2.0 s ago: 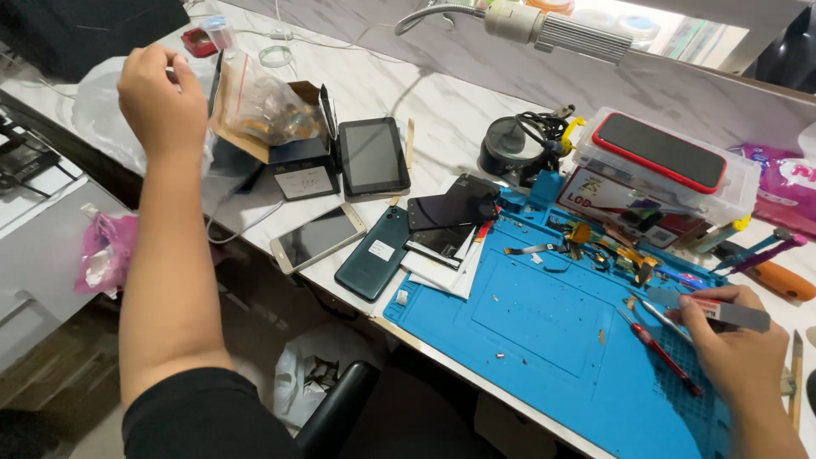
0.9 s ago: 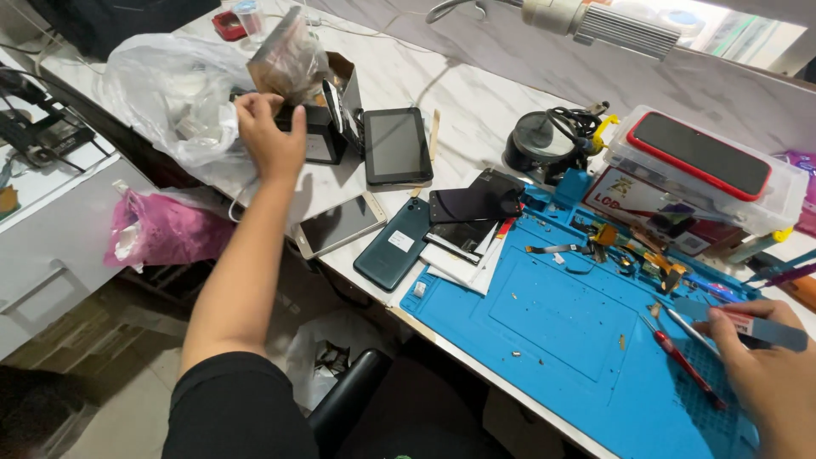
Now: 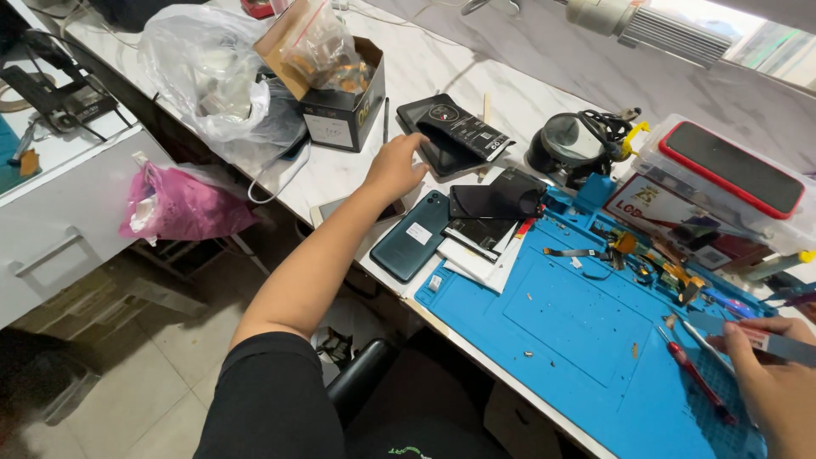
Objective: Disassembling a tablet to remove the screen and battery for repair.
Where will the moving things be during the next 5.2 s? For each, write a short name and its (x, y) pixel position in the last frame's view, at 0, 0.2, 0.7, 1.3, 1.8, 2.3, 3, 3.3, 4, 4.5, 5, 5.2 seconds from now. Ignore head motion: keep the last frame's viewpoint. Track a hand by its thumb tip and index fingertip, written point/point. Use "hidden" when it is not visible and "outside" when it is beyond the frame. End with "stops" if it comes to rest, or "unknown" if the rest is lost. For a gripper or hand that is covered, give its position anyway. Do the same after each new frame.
black tablet: (436, 138) (441, 133) (452, 94) (413, 103) (440, 101) (620, 221) (667, 322) (676, 330) (665, 322) (653, 316) (642, 315) (640, 315)
flat metal pry tool: (757, 339) (759, 339) (759, 340) (730, 339) (728, 337) (732, 336) (764, 359) outside outside outside outside outside
black printed pouch: (464, 129) (464, 129) (470, 86) (476, 95) stops
left hand: (426, 166)/(428, 144) (439, 177)/(448, 142) (428, 110)/(429, 100) (362, 64)/(377, 74) (414, 94)/(417, 82) (562, 150)/(580, 149) (662, 268)/(654, 259) (668, 278)/(645, 269) (657, 274)/(656, 259) (618, 208)/(643, 216) (631, 234)/(641, 236) (637, 246)/(639, 238)
right hand: (727, 325)/(744, 322) (725, 324)/(742, 325) (730, 324)/(745, 333) (702, 330)/(705, 321) (697, 327)/(702, 322) (725, 318)/(693, 306) (691, 348)/(700, 334) (775, 348)/(787, 338) outside outside outside/(814, 372) outside/(810, 371)

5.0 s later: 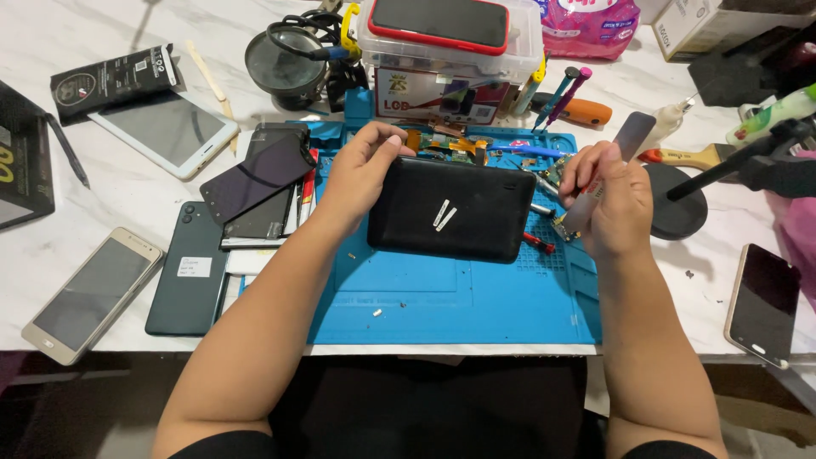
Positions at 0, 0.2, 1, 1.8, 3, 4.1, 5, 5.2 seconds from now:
black tablet: (450, 210) (449, 212) (106, 114) (94, 150) (97, 160) stops
white Advan tablet: (166, 129) (166, 129) (166, 129) (208, 120) (371, 167) (439, 169) (367, 238) (369, 237)
flat metal pry tool: (607, 175) (605, 175) (614, 164) (602, 162) (593, 165) (521, 216) (500, 235) (496, 228)
speckled tablet end cap strip: hidden hidden hidden hidden (420, 265) hidden (413, 294) (415, 294)
left hand: (397, 141)/(408, 136) (408, 151)/(408, 139) (78, 165)/(86, 158) (191, 179)/(226, 98) (249, 93)/(394, 44) (375, 125)/(379, 113) (310, 110)/(349, 165) (315, 109)/(352, 161)
right hand: (612, 141)/(580, 185) (607, 141)/(577, 185) (608, 139)/(586, 174) (592, 136)/(573, 169) (597, 136)/(579, 157) (553, 142)/(533, 164) (507, 181)/(509, 180) (504, 181)/(513, 164)

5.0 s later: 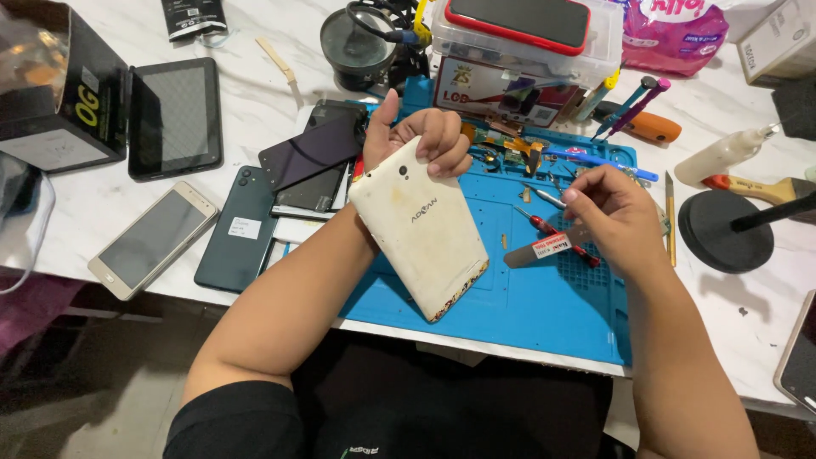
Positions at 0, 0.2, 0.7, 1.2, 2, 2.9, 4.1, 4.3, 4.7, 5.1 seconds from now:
white Advan tablet: (418, 229) (419, 229) (489, 192) (492, 195) (488, 267) (479, 251) (487, 239) (490, 239) (492, 243) (494, 234)
flat metal pry tool: (551, 246) (548, 238) (551, 204) (583, 184) (608, 324) (583, 335) (576, 338) (574, 358) (582, 360) (545, 359)
left hand: (386, 94)/(414, 154) (389, 94)/(416, 150) (448, 112)/(427, 144) (418, 104)/(443, 143) (447, 239)/(449, 200) (441, 235)/(449, 199) (456, 213)/(446, 190) (458, 213)/(449, 190) (458, 210)/(447, 189) (462, 197)/(445, 185)
right hand: (567, 191)/(570, 190) (565, 191)/(577, 175) (530, 223)/(538, 215) (571, 187)/(574, 185) (537, 285)/(542, 278) (517, 288)/(523, 293) (531, 289)/(529, 290) (534, 300)/(534, 301) (548, 309)/(546, 306) (537, 293)/(538, 301)

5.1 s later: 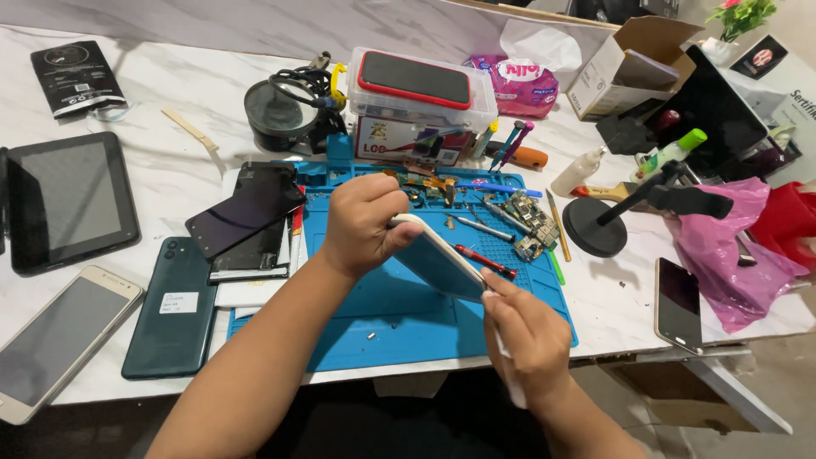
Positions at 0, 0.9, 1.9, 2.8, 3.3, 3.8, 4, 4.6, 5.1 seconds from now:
white Advan tablet: (440, 258) (445, 256) (443, 254) (452, 270) (462, 273) stops
flat metal pry tool: (505, 353) (554, 310) (508, 343) (587, 303) (583, 338) (551, 368) (564, 344) (533, 377) (543, 354)
left hand: (414, 229)/(391, 223) (411, 215)/(386, 220) (402, 216)/(385, 218) (416, 195)/(420, 195) (488, 296)/(500, 270) (507, 288)/(521, 291) (504, 282)/(524, 286) (511, 296)/(524, 290) (506, 289)/(513, 289)
right hand: (485, 299)/(487, 305) (505, 283)/(514, 285) (501, 300)/(500, 298) (533, 275)/(534, 272) (537, 313)/(548, 313) (522, 328)/(531, 324) (521, 325)/(525, 326) (508, 334)/(507, 336) (510, 333)/(509, 333)

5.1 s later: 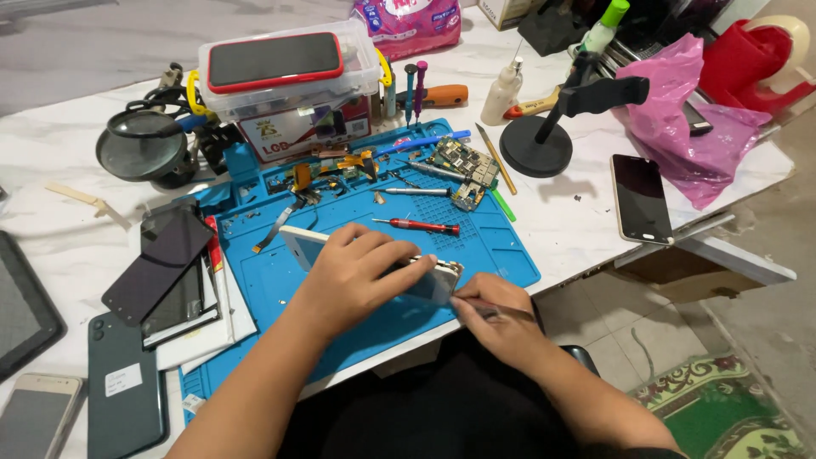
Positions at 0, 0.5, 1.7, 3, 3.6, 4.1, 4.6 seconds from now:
white Advan tablet: (372, 264) (354, 234) (330, 246) (331, 244) (323, 240) (292, 249) (297, 248)
flat metal pry tool: (491, 310) (431, 185) (454, 235) (446, 291) (436, 288) (427, 307) (401, 296)
left hand: (420, 264)/(428, 262) (311, 211)/(288, 167) (339, 242)/(331, 205) (373, 247)/(334, 234) (364, 242)/(319, 227) (280, 211)/(222, 195) (300, 210)/(236, 200)
right hand: (452, 300)/(454, 299) (380, 207)/(381, 217) (389, 239)/(397, 229) (389, 278)/(399, 279) (387, 280)/(393, 284) (376, 292)/(383, 292) (374, 276)/(374, 282)

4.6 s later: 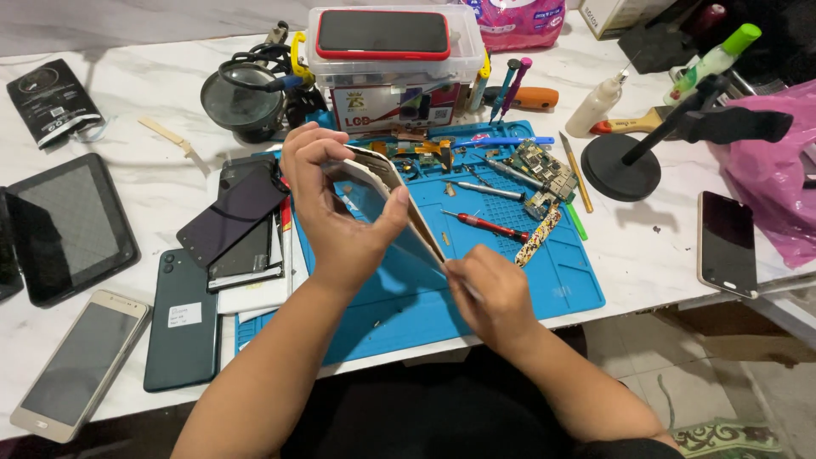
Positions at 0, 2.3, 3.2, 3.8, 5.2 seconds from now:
white Advan tablet: (395, 222) hidden (395, 210) (375, 174) (379, 177)
flat metal pry tool: (472, 291) hidden (463, 254) (486, 275) (481, 277)

